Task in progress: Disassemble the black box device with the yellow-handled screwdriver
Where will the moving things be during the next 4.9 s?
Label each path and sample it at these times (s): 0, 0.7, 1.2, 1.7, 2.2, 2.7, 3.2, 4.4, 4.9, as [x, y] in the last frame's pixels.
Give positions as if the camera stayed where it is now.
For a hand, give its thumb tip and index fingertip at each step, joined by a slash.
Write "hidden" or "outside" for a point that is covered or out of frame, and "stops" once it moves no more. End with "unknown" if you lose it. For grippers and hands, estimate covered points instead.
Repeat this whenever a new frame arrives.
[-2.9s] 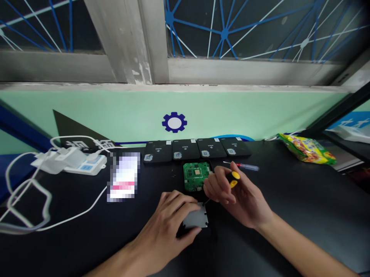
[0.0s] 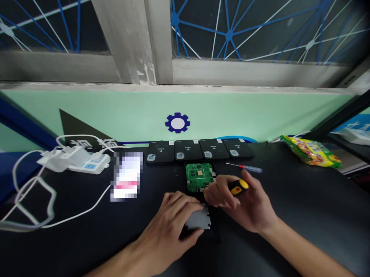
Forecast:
right hand: [242, 168]/[234, 205] [238, 166]/[232, 202] [236, 167]/[234, 204] [240, 169]/[233, 198] [244, 172]/[228, 188] [242, 161]/[235, 202] [242, 169]/[232, 196] [240, 169]/[233, 203] [242, 172]/[232, 206]

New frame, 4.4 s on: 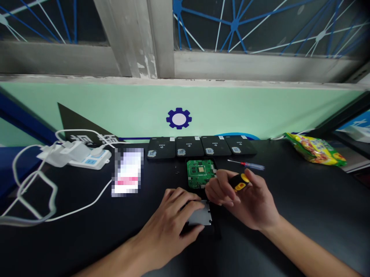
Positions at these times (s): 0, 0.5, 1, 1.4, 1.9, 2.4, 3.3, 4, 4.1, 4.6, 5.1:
yellow and black screwdriver: [234, 184] [234, 186] [234, 188] [233, 191] [226, 205] [224, 222] [231, 187] [233, 188] [233, 188] [234, 189] [233, 192]
right hand: [244, 166]/[236, 200] [246, 168]/[235, 204] [246, 173]/[234, 206] [247, 177]/[231, 209] [245, 202]/[221, 225] [238, 238]/[219, 243] [243, 177]/[228, 198] [241, 171]/[230, 198] [241, 170]/[228, 195] [244, 172]/[230, 196] [244, 176]/[228, 201]

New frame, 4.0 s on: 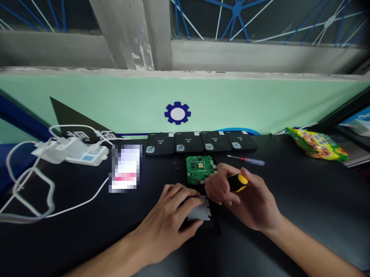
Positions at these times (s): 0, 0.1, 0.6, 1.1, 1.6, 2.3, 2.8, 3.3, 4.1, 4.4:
yellow and black screwdriver: [232, 184] [232, 184] [233, 184] [232, 188] [230, 193] [229, 193] [229, 193] [229, 197] [208, 250] [221, 244]
right hand: [240, 166]/[228, 194] [240, 166]/[227, 191] [243, 167]/[228, 192] [244, 172]/[226, 197] [242, 178]/[220, 203] [243, 179]/[222, 205] [243, 178]/[222, 206] [241, 184]/[221, 209] outside/[207, 264] [229, 261]/[219, 265]

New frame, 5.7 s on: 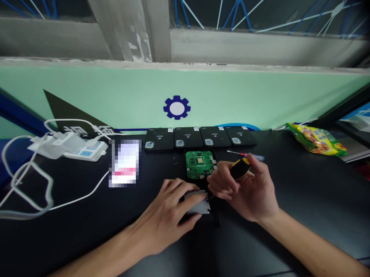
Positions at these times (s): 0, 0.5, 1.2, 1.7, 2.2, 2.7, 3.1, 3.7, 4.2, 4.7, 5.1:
yellow and black screwdriver: [235, 173] [231, 180] [234, 176] [232, 174] [239, 167] [239, 161] [243, 158] [241, 162] [232, 170] [230, 173] [240, 166]
black cover with metal plate: [198, 205] [198, 204] [198, 205] [195, 203] [196, 211] [196, 213] [194, 213] [184, 212] [185, 205] [179, 183] [184, 207]
left hand: [197, 211]/[208, 197] [197, 211]/[207, 196] [197, 212]/[207, 198] [193, 209]/[204, 195] [194, 217]/[205, 196] [193, 222]/[206, 198] [190, 222]/[206, 195] [181, 223]/[192, 187] [184, 213]/[196, 185] [176, 189]/[178, 170] [182, 216]/[189, 198]
right hand: [249, 148]/[241, 191] [239, 153]/[237, 198] [246, 147]/[241, 193] [247, 147]/[236, 189] [260, 140]/[245, 179] [255, 144]/[243, 169] [261, 141]/[248, 164] [254, 144]/[245, 169] [246, 145]/[235, 181] [245, 146]/[233, 183] [254, 144]/[244, 176]

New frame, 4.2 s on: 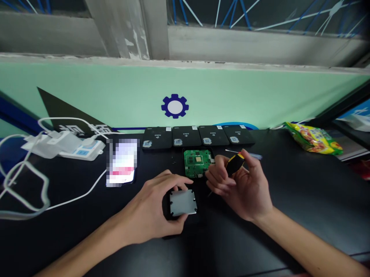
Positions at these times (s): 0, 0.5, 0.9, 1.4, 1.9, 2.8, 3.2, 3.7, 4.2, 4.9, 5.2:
yellow and black screwdriver: [230, 168] [228, 172] [238, 165] [236, 164] [233, 166] [231, 169] [233, 172] [234, 168] [232, 173] [230, 174] [233, 172]
black cover with metal plate: [183, 205] [176, 182] [181, 206] [195, 211] stops
left hand: [181, 212]/[194, 184] [174, 188]/[176, 169] [179, 215]/[186, 197] [195, 214]/[200, 187] [195, 201]/[200, 200] [192, 201]/[200, 201] [203, 222]/[205, 210] [181, 184]/[193, 178] [169, 168]/[171, 166] [166, 164]/[171, 159] [173, 173]/[178, 171]
right hand: [244, 144]/[232, 180] [242, 145]/[231, 182] [252, 143]/[242, 175] [250, 142]/[245, 170] [244, 145]/[240, 173] [236, 148]/[231, 178] [241, 148]/[239, 183] [241, 148]/[241, 176] [242, 148]/[237, 180] [240, 153]/[236, 183] [243, 149]/[237, 182]

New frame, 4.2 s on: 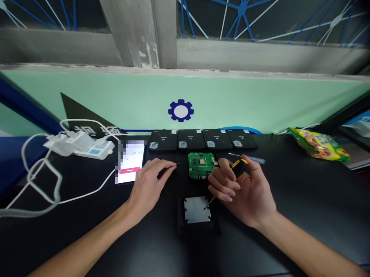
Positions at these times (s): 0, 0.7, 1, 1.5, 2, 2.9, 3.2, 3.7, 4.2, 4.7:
yellow and black screwdriver: [235, 173] [232, 175] [235, 172] [237, 177] [236, 179] [230, 207] [224, 250] [236, 186] [231, 197] [235, 196]
black cover with metal plate: [198, 212] [198, 212] [198, 212] [199, 210] [196, 202] stops
left hand: [175, 168]/[177, 167] [172, 164]/[176, 160] [178, 173]/[183, 171] [200, 220]/[206, 199] [196, 209]/[202, 193] [197, 210]/[203, 195] [200, 212]/[206, 195] [198, 210]/[208, 198] stops
right hand: [244, 150]/[239, 180] [242, 155]/[238, 183] [245, 151]/[239, 182] [243, 157]/[237, 189] [244, 157]/[238, 191] [251, 206]/[224, 236] [239, 242]/[213, 267] [246, 162]/[239, 205] [242, 187]/[228, 210] [239, 166]/[246, 216]

